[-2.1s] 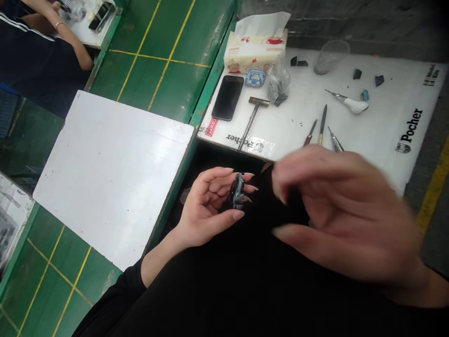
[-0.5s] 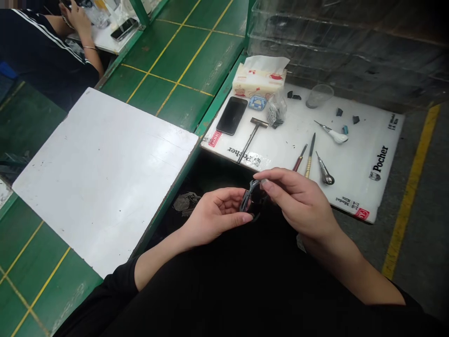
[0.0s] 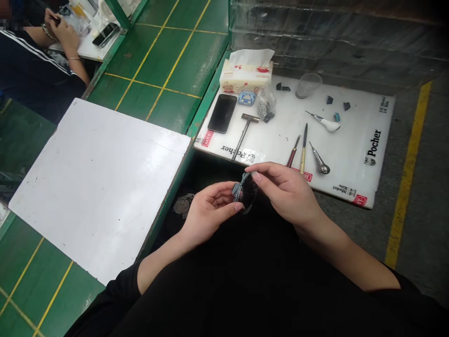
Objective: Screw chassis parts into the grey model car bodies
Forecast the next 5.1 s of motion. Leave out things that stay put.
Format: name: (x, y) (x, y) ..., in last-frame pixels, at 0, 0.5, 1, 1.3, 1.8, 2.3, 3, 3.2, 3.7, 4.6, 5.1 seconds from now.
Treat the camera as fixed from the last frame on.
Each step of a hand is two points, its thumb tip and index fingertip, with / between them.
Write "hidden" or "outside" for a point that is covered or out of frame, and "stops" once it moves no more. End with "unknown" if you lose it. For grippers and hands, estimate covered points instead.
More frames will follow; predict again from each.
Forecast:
grey model car body: (243, 191) (241, 197) (241, 199) (245, 203) (227, 195) (235, 200) (238, 198) (238, 196) (238, 197) (240, 199) (235, 190)
left hand: (246, 208)/(241, 186) (238, 191)/(236, 188) (239, 194)/(237, 192) (239, 205)/(243, 198) (249, 214)/(236, 185) (240, 206)/(239, 183) (233, 195)/(242, 188) (233, 197)/(241, 186) (234, 199)/(240, 188) (235, 200)/(242, 190) (230, 191)/(238, 182)
right hand: (252, 173)/(244, 170) (250, 177)/(242, 175) (250, 178)/(243, 176) (256, 179)/(249, 177) (239, 193)/(235, 180) (244, 195)/(238, 194) (252, 192)/(247, 191) (251, 192)/(247, 191) (252, 193)/(247, 191) (252, 194)/(247, 189) (323, 156)/(323, 158)

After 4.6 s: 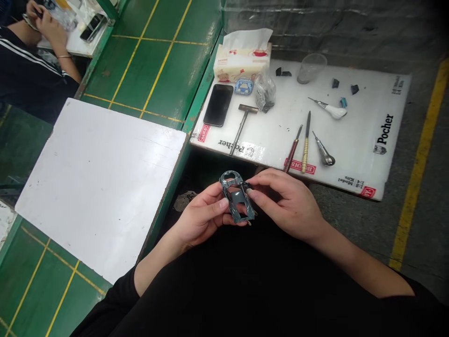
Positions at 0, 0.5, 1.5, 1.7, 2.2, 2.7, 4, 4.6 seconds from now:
grey model car body: (237, 197) (231, 187) (232, 185) (233, 183) (239, 188) (240, 196) (230, 196) (227, 196)
silver metal-handled screwdriver: (323, 150) (323, 150) (323, 150) (324, 152) (356, 145) (288, 155) (264, 165) (265, 168)
left hand: (231, 199)/(240, 187) (226, 189)/(235, 179) (224, 184)/(236, 174) (227, 184)/(239, 174) (229, 186)/(247, 173) (231, 197)/(248, 179) (224, 201)/(237, 185) (224, 205)/(230, 177)
right hand: (250, 191)/(245, 186) (329, 147)/(328, 149) (326, 153)/(329, 148) (320, 159)/(325, 155) (339, 152)/(380, 115) (280, 163)/(305, 128) (260, 177)/(275, 148) (261, 180)/(283, 149)

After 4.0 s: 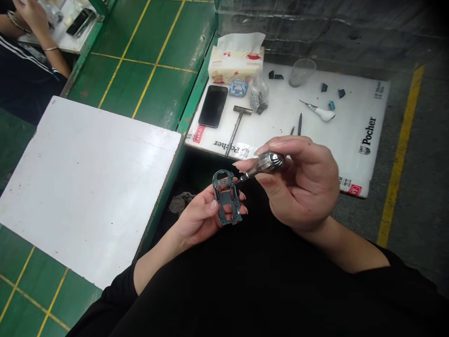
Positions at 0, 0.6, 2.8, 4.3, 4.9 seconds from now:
grey model car body: (227, 198) (224, 197) (223, 198) (223, 186) (224, 184)
silver metal-handled screwdriver: (260, 167) (261, 169) (283, 188) (260, 180) (256, 173)
left hand: (221, 202)/(233, 186) (221, 206)/(226, 178) (219, 211)/(231, 180) (229, 204)/(223, 176) (230, 202)/(224, 176)
right hand: (256, 178)/(270, 151) (256, 181)/(277, 152) (279, 199)/(315, 167) (255, 175)/(261, 188) (253, 179)/(248, 167)

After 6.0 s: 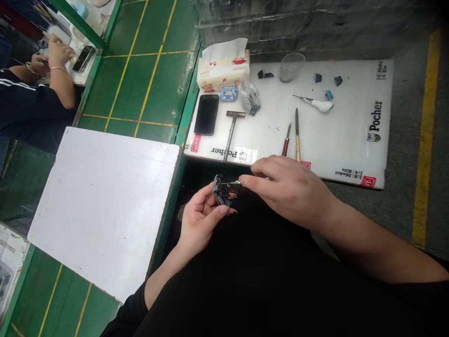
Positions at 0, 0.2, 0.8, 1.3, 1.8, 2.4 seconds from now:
grey model car body: (221, 191) (221, 190) (222, 191) (223, 191) (217, 188) (248, 176)
silver metal-handled screwdriver: (242, 183) (246, 182) (242, 184) (242, 185) (318, 143) (329, 145)
left hand: (227, 207)/(220, 183) (228, 206)/(220, 182) (228, 207)/(219, 182) (229, 207)/(220, 180) (220, 192)/(220, 181) (254, 174)/(257, 170)
right hand: (249, 182)/(244, 182) (246, 185)/(242, 176) (250, 184)/(240, 180) (253, 184)/(240, 185) (309, 147)/(305, 143) (288, 169)/(286, 159)

